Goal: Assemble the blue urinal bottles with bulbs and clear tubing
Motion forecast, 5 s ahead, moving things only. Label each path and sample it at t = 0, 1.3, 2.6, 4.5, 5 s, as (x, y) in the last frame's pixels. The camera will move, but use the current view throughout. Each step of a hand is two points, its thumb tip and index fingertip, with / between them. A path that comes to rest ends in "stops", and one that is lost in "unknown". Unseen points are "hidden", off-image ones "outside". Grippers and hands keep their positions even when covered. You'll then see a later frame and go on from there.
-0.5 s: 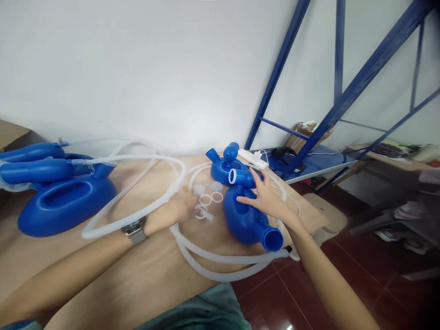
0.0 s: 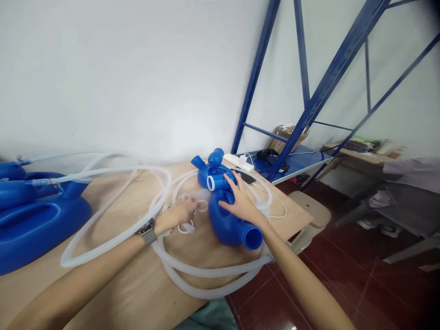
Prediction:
blue urinal bottle: (230, 223) (212, 227) (217, 229) (219, 224) (219, 224)
blue bulb with handle: (220, 183) (226, 183) hidden (242, 195) (235, 190)
clear corrugated tube with screw cap: (210, 272) (210, 272) (210, 272) (210, 272) (211, 283)
white plastic ring: (192, 211) (214, 240) hidden (191, 225) (191, 225)
left hand: (197, 214)/(197, 209) (213, 249)/(214, 230) (200, 250)/(204, 238) (160, 237)/(159, 218) (152, 227)/(160, 205)
right hand: (221, 201)/(224, 174) (211, 197)/(206, 195) unknown

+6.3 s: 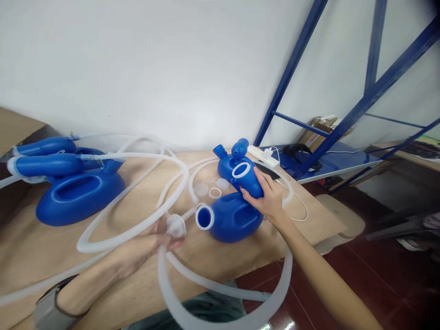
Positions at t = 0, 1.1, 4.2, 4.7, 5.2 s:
blue urinal bottle: (234, 218) (236, 223) (232, 218) (228, 219) (223, 214)
blue bulb with handle: (248, 181) (247, 180) hidden (255, 192) (249, 187)
clear corrugated tube with screw cap: (237, 324) (222, 287) (276, 294) outside (175, 319)
left hand: (176, 236)/(174, 205) (177, 222)/(213, 203) (209, 214)/(216, 206) (171, 227)/(172, 212) (114, 212)/(123, 202)

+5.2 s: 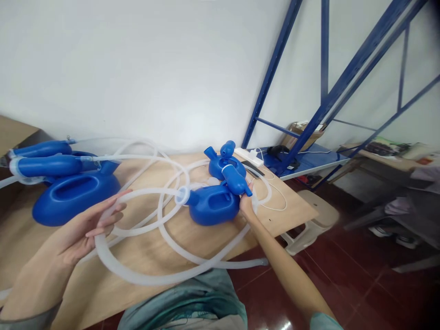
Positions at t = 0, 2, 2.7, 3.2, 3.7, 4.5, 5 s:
blue urinal bottle: (214, 205) (208, 204) (208, 204) (208, 204) (209, 204) (204, 211) (200, 207)
blue bulb with handle: (235, 181) (228, 179) (228, 179) (228, 179) (225, 176) (222, 186) (223, 175)
clear corrugated tube with screw cap: (175, 277) (264, 242) (257, 263) (185, 222) (220, 258) (219, 262) (212, 254)
left hand: (116, 205)/(125, 195) (133, 206)/(133, 202) (180, 160)/(188, 164) (141, 151)/(153, 150) (207, 203)/(206, 214) (200, 195)/(198, 200) (198, 190)/(196, 191)

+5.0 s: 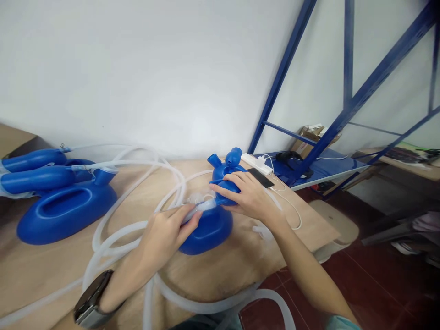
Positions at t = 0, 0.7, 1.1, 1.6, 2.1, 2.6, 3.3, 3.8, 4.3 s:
blue bulb with handle: (228, 191) (201, 192) (199, 196) (199, 185) (214, 207) (211, 197) (219, 188) (220, 185) (218, 189)
clear corrugated tube with screw cap: (213, 307) (73, 304) (106, 281) (80, 277) (69, 292) (72, 303) (68, 319) (78, 285) (82, 285)
left hand: (198, 214)/(197, 212) (168, 209)/(173, 202) (170, 208)/(187, 202) (150, 193)/(156, 182) (161, 223)/(156, 238) (168, 207)/(172, 217) (177, 204)/(182, 192) (163, 202)/(167, 206) (162, 215)/(168, 215)
right hand: (221, 200)/(210, 186) (180, 201)/(177, 186) (177, 203)/(178, 190) (194, 202)/(196, 164) (210, 222)/(217, 208) (207, 190)/(205, 181) (217, 179)/(217, 172) (221, 178)/(220, 170) (220, 184)/(218, 174)

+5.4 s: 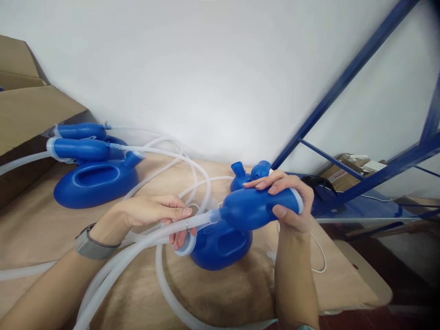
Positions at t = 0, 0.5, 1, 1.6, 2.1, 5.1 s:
blue bulb with handle: (258, 208) (257, 206) (249, 205) (248, 201) (242, 205) (162, 160)
clear corrugated tube with screw cap: (117, 268) (100, 274) (85, 284) (88, 287) (94, 291) (89, 295)
left hand: (197, 210)/(191, 240) (195, 208)/(181, 228) (183, 201)/(168, 213) (193, 208)/(176, 215) (196, 212)/(191, 216) (149, 178)/(143, 141)
right hand: (270, 208)/(271, 193) (273, 209)/(271, 195) (259, 206)/(261, 194) (257, 202)/(259, 190) (248, 204)/(250, 195) (231, 204)/(224, 190)

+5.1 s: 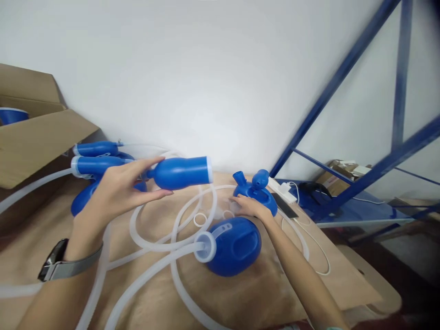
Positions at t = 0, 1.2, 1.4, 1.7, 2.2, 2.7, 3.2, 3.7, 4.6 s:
blue bulb with handle: (180, 173) (206, 201) (207, 205) (213, 217) (220, 209) (215, 204) (211, 204) (209, 204) (205, 197)
clear corrugated tube with screw cap: (131, 291) (154, 266) (153, 267) (152, 280) (172, 281) (194, 288) (191, 287) (191, 286) (184, 278)
translucent cap with strap: (232, 207) (232, 204) (231, 208) (233, 220) (233, 189) (229, 185) (230, 188) (227, 189) (223, 178)
left hand: (170, 189)/(164, 157) (202, 216)/(199, 187) (206, 226)/(203, 206) (202, 229)/(195, 224) (215, 224)/(214, 189) (218, 223)/(219, 206) (214, 219)/(216, 197) (209, 219)/(215, 193) (209, 212)/(203, 180)
right hand: (236, 212)/(228, 199) (215, 212)/(221, 195) (214, 215)/(221, 199) (231, 234)/(224, 211) (241, 191)/(225, 187) (237, 187)/(230, 174) (230, 190)/(225, 191) (223, 195)/(222, 188) (226, 193)/(228, 166)

